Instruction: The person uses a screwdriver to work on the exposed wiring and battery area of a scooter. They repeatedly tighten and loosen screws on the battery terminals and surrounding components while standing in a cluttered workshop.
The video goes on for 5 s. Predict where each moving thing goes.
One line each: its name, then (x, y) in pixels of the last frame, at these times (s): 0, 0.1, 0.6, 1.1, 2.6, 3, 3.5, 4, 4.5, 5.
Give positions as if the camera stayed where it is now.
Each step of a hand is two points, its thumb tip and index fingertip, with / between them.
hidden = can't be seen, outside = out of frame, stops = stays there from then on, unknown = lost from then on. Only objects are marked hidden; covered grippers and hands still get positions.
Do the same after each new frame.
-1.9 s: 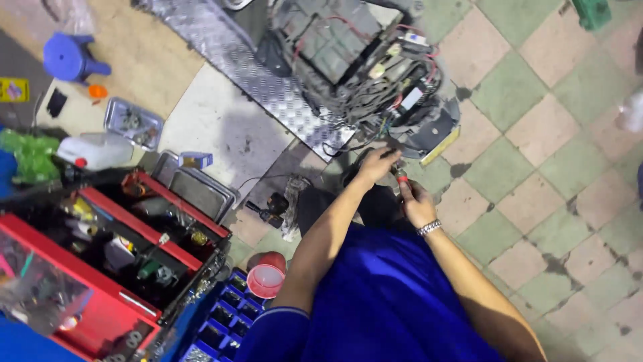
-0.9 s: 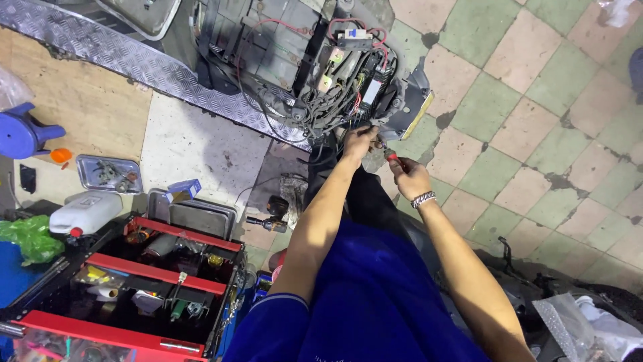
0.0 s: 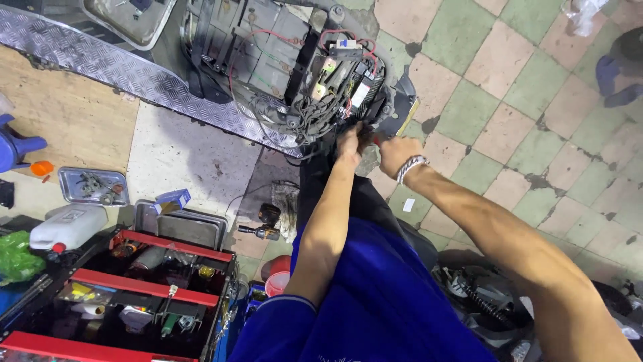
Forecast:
red-handled screwdriver: (377, 141) (379, 140) (361, 122) hidden (357, 134) (363, 124) (361, 124) (363, 123) (364, 121) (367, 118)
left hand: (361, 121)/(364, 124) (362, 121)/(364, 124) (344, 127)/(351, 130) (349, 125)/(355, 132) (361, 121)/(358, 118) (364, 116)/(356, 107) (360, 116)/(358, 112) (359, 112)/(352, 109) (357, 113)/(348, 111) (354, 109)/(347, 107)
right hand: (385, 158)/(387, 157) (385, 155)/(387, 158) (361, 126)/(369, 126) (350, 152)/(357, 154) (371, 145)/(351, 133) (373, 135)/(365, 129) (373, 139)/(357, 123) (367, 129)/(363, 110) (371, 126)/(363, 113) (371, 125)/(373, 111)

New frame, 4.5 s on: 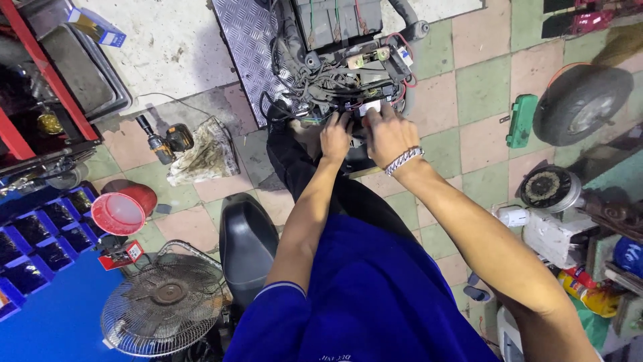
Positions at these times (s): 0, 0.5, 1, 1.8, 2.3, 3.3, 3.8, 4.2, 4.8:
red-handled screwdriver: (366, 122) (369, 122) (378, 125) (379, 124) (371, 127) (353, 117) (357, 117) (362, 113) (365, 109)
left hand: (353, 122)/(349, 114) (352, 119)/(348, 113) (349, 122)/(344, 117) (354, 115)/(340, 114) (353, 116)/(341, 115) (348, 114)/(342, 118) (358, 113)/(354, 113) stops
right hand: (367, 131)/(370, 115) (367, 131)/(378, 122) (380, 134)/(390, 126) (381, 132)/(390, 124) (372, 141)/(372, 128) (360, 137)/(365, 141) (368, 126)/(370, 111) (357, 122)/(370, 99) (375, 125)/(370, 105)

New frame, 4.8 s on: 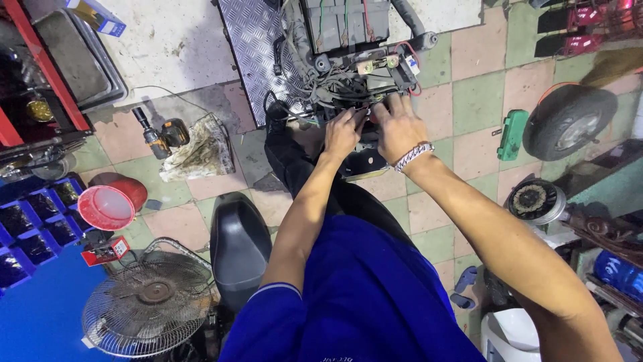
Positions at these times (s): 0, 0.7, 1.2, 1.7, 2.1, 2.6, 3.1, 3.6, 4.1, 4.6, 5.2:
red-handled screwdriver: (372, 115) (372, 118) (372, 118) (371, 118) (372, 116) (389, 122) (392, 125) (392, 124) (387, 123) (390, 126) (377, 141)
left hand: (367, 116)/(365, 114) (354, 124)/(346, 120) (355, 118)/(350, 116) (357, 118)/(351, 113) (356, 117)/(351, 113) (356, 119)/(349, 108) (351, 128)/(349, 114) (346, 115)/(347, 118) (345, 114)/(344, 119) (343, 139)/(340, 135) (342, 141)/(338, 142)
right hand: (381, 131)/(377, 111) (375, 124)/(377, 113) (372, 120)/(384, 107) (366, 131)/(375, 110) (372, 124)/(383, 109) (392, 132)/(403, 120) (394, 133)/(405, 123) (395, 131)/(407, 122) (392, 132)/(403, 124) (395, 135)/(407, 127) (381, 150)/(393, 141)

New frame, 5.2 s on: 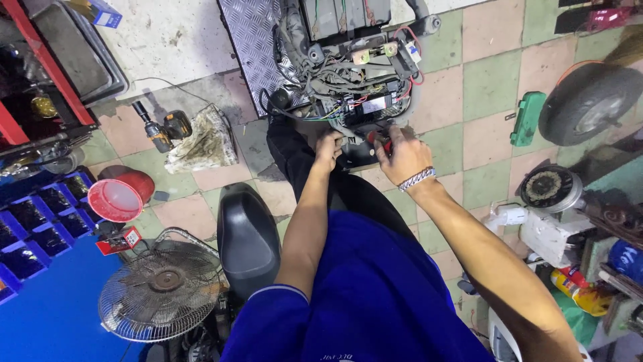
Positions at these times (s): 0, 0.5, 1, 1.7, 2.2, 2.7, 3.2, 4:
red-handled screwdriver: (374, 138) (372, 138) (375, 144) (367, 161) (316, 194) (344, 217) (346, 223) (303, 168)
left hand: (342, 134)/(337, 135) (338, 133)/(331, 136) (330, 125)/(332, 131) (298, 152)/(302, 156) (282, 173)/(284, 174) (316, 188)/(315, 186) (321, 196)/(327, 200) (298, 144)/(300, 147)
right hand: (378, 147)/(391, 137) (376, 148)/(388, 138) (378, 154)/(392, 148) (376, 167)/(384, 159) (318, 198)/(326, 196) (351, 225)/(356, 219) (351, 234)/(357, 226) (299, 179)/(305, 173)

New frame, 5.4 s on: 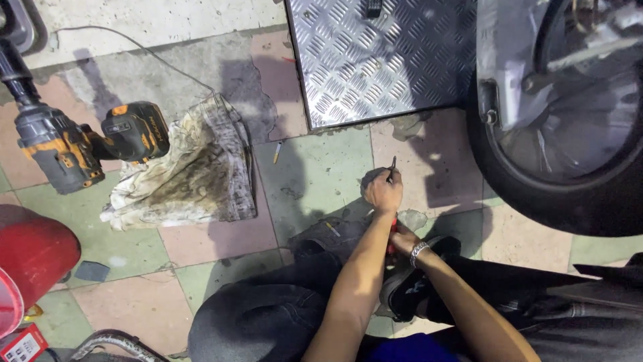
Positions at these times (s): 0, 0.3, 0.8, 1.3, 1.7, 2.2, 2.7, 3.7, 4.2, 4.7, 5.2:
red-handled screwdriver: (394, 216) (395, 220) outside hidden hidden hidden hidden hidden hidden hidden hidden
left hand: (393, 171)/(391, 175) (396, 171)/(392, 172) (451, 263)/(453, 257) unknown
right hand: (380, 234)/(383, 230) (384, 234)/(386, 229) outside unknown

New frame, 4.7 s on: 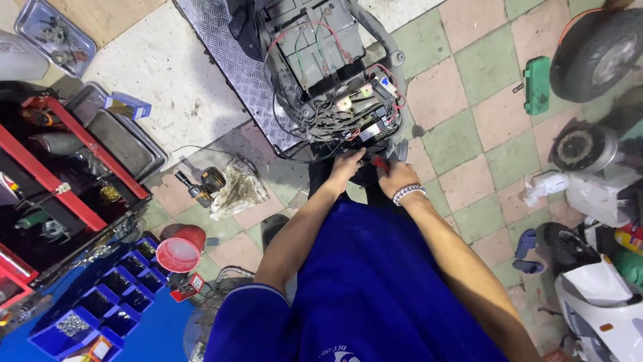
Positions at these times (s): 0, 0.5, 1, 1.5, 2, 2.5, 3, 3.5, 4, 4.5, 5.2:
red-handled screwdriver: (378, 161) (362, 155) (358, 146) (363, 152) (357, 150) (361, 148) (362, 143) (360, 148) (361, 146) (365, 145) (420, 223)
left hand: (367, 146)/(366, 153) (357, 144)/(361, 151) (362, 140)/(365, 146) (358, 145)/(362, 148) (355, 148)/(353, 142) (359, 145)/(352, 140) (359, 144)/(359, 139) (359, 142)/(354, 139) (352, 140)/(348, 137) (355, 140)/(349, 138) (327, 148)/(321, 151)
right hand: (377, 169)/(385, 167) (360, 155)/(361, 170) (360, 157)/(372, 153) (362, 159)/(371, 151) (348, 159)/(366, 139) (355, 154)/(368, 142) (366, 156)/(367, 142) (356, 154)/(366, 132) (356, 149)/(372, 142) (362, 161)/(359, 149) (416, 231)/(423, 221)

